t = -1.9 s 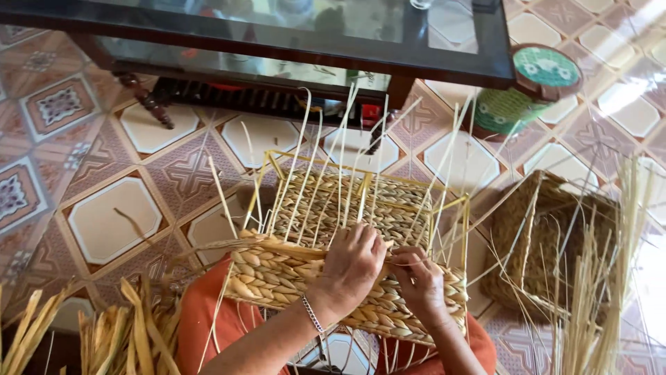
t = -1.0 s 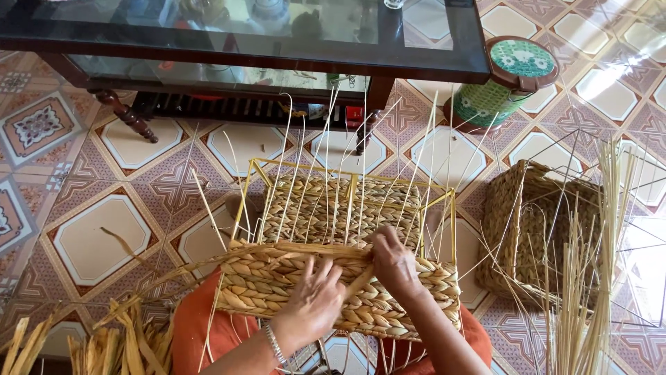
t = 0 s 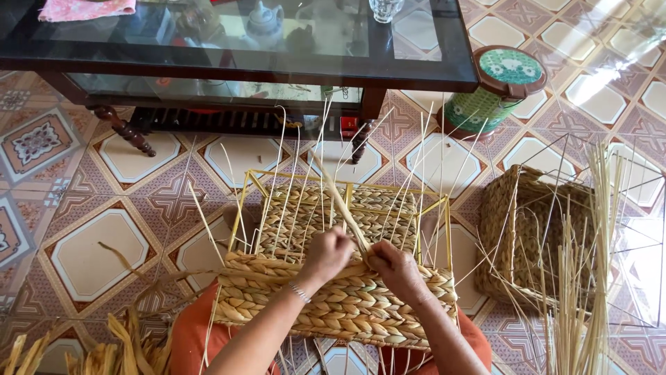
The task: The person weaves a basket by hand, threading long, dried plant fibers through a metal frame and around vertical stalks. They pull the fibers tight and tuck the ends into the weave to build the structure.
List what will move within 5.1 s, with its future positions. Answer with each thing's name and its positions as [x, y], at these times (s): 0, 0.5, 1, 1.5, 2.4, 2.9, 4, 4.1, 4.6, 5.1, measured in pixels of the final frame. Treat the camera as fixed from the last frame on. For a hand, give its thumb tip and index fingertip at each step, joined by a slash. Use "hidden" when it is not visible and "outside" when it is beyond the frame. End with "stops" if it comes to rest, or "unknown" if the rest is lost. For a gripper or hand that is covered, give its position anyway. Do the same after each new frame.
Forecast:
partly woven basket on yellow metal frame: [340, 262] [345, 262] [346, 262] [343, 259] [347, 261] [344, 261] [343, 257] [344, 256] [344, 257] [355, 260]
dried fiber strand: [343, 211] [312, 233] [334, 270] [329, 266] [321, 272] [338, 268] [315, 284] stops
long dried fiber strand: [234, 271] [327, 290] [330, 295] [337, 276] [315, 152] [365, 182] [302, 229] [304, 231] [185, 290] [172, 290]
left hand: [351, 244]/[349, 252] [319, 250]/[335, 230] [325, 276]/[318, 278] [301, 283]/[314, 272] [347, 246]/[350, 247] [345, 237]/[337, 247] [288, 252]/[286, 261] [304, 259]/[300, 267] [235, 254]/[223, 240] [230, 276]/[236, 257]
right hand: [370, 260]/[370, 255] [363, 261]/[362, 262] [364, 251]/[367, 255] [357, 253]/[352, 250] [357, 247]/[357, 239] [356, 251]/[352, 250] [462, 271]/[476, 261] [455, 277]/[461, 273] [454, 277]/[455, 276] [475, 269]/[471, 270]

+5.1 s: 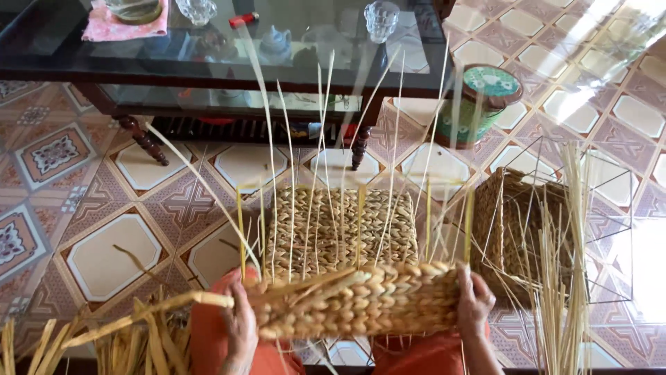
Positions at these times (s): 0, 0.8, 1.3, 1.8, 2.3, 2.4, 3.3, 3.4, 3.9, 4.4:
partly woven basket on yellow metal frame: [352, 266] [347, 266] [342, 256] [348, 262] [351, 265] [352, 263] [352, 265] [352, 265] [350, 268] [345, 267]
dried fiber strand: [328, 289] [328, 289] [328, 289] [300, 269] [321, 224] [328, 221] [318, 270] [321, 274] [304, 284] hidden
long dried fiber strand: [177, 302] [188, 276] [199, 288] [219, 291] [229, 311] [230, 306] [317, 326] [315, 327] [309, 303] [279, 224]
left hand: [232, 286]/[238, 269] [231, 270]/[243, 264] [235, 273]/[239, 265] [274, 298]/[269, 296] [336, 264]/[335, 260] [327, 256]/[327, 258] [300, 266]/[304, 268] [300, 281]/[307, 279] [300, 313]/[290, 315] [317, 279]/[315, 279]
right hand: [463, 271]/[459, 272] [453, 279]/[449, 285] [426, 261]/[420, 253] [341, 267]/[338, 258] [348, 263]/[348, 262] [349, 263]/[350, 261] [341, 261]/[341, 262] [341, 258]/[343, 260] [333, 261]/[334, 257] [331, 270]/[334, 269]

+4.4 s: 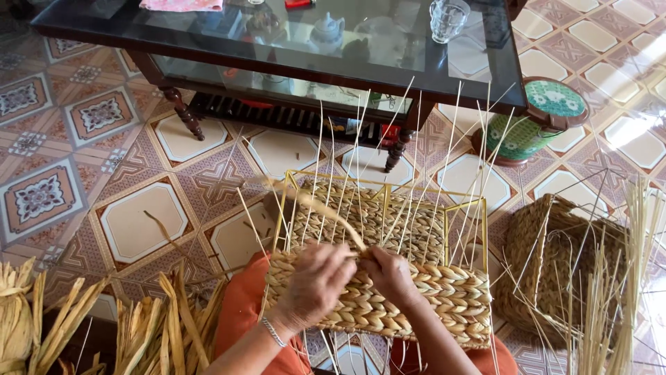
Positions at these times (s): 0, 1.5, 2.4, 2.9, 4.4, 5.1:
dried fiber strand: hidden [345, 271] [346, 279] [341, 265] [318, 296] [286, 271]
long dried fiber strand: [317, 205] [299, 165] [289, 248] [283, 258] [263, 279] hidden
left hand: [353, 267]/[352, 267] [332, 223]/[335, 235] [321, 263]/[335, 255] [324, 299]/[335, 262] [299, 316]/[288, 319] [248, 274]/[243, 269]
right hand: [362, 260]/[365, 259] [375, 256]/[375, 255] [362, 253]/[363, 257] [357, 254]/[355, 243] [346, 259]/[353, 263] [342, 254]/[341, 245]

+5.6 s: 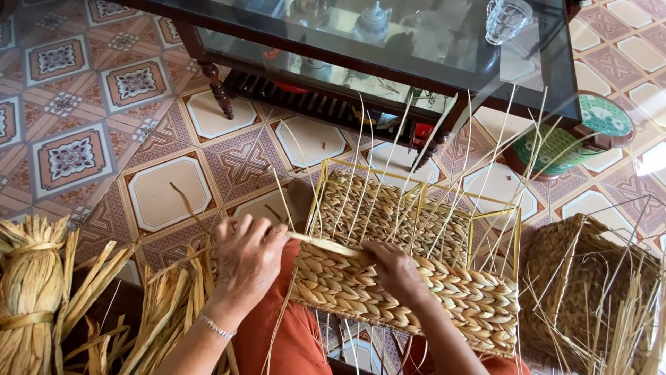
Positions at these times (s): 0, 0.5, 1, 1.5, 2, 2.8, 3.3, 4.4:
partly woven basket on yellow metal frame: [408, 260] [412, 259] [418, 263] [413, 263] [413, 263] [412, 264] [415, 263] [390, 252]
dried fiber strand: [317, 244] [336, 155] [296, 175] [279, 192] [349, 256] hidden hidden hidden
left hand: [286, 234]/[284, 230] [351, 242]/[354, 241] [336, 237]/[348, 252] [323, 240]/[338, 229] [330, 246]/[336, 242] [344, 251]/[341, 243] [344, 248]/[345, 248] [213, 253]/[206, 255]
right hand: [373, 254]/[365, 243] [373, 253]/[370, 251] [370, 248]/[370, 240] [358, 256]/[360, 258] [363, 250]/[363, 250] [351, 257]/[348, 249] [359, 250]/[357, 243] [360, 249]/[362, 247]

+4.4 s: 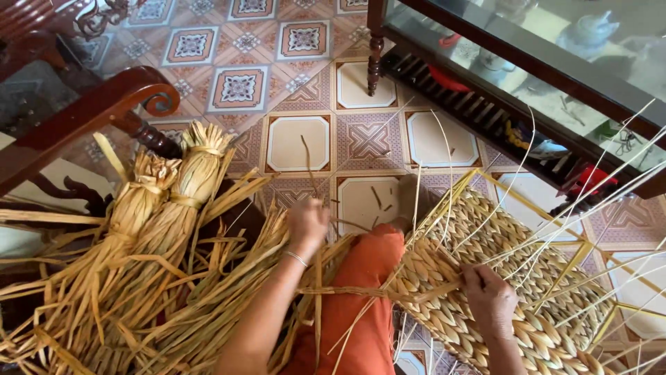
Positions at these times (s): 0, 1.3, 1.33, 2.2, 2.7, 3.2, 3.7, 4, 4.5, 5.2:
partly woven basket on yellow metal frame: [499, 286] [530, 314] [530, 315] [526, 312] [527, 313] [536, 311] stops
long golden dried fiber strand: hidden [352, 241] [352, 241] [357, 238] [361, 238] [354, 248] [350, 250] [345, 252] [413, 230] [381, 235]
left hand: [327, 209]/[321, 208] [453, 269]/[452, 266] [452, 267]/[451, 266] [427, 228]/[438, 223] [473, 230]/[460, 238] [435, 241]/[443, 260] [414, 251]/[422, 250] [418, 249]/[414, 235] [404, 220]/[409, 218] [452, 230]/[451, 227]
right hand: [465, 268]/[467, 267] [465, 280]/[468, 278] [466, 279]/[469, 276] [455, 266]/[450, 260] [461, 265]/[459, 268] [454, 256]/[450, 253] [458, 253]/[456, 257] [459, 252]/[470, 250] [442, 260]/[442, 253] [452, 260]/[455, 261]

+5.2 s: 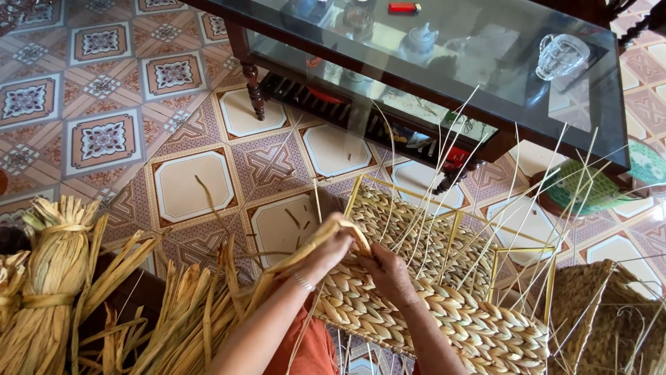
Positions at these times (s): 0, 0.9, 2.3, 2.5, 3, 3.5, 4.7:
partly woven basket on yellow metal frame: [437, 286] [438, 285] [434, 284] [433, 280] [432, 272] [432, 277] [435, 283]
dried fiber strand: hidden hidden [341, 179] [352, 184] [330, 213] [357, 213] [309, 211]
long golden dried fiber strand: [291, 258] [241, 240] [219, 265] [213, 266] [226, 294] [226, 302] [241, 292]
left hand: [353, 233]/[353, 230] [318, 251]/[311, 251] [333, 243]/[337, 237] [322, 253]/[320, 252] [321, 255]/[329, 251] [343, 247]/[342, 228] [303, 200]/[306, 204]
right hand: [363, 260]/[366, 259] [358, 248]/[356, 256] [353, 248]/[357, 236] [351, 248]/[358, 232] [351, 244]/[350, 237] [336, 256]/[345, 255] [355, 255]/[357, 244]

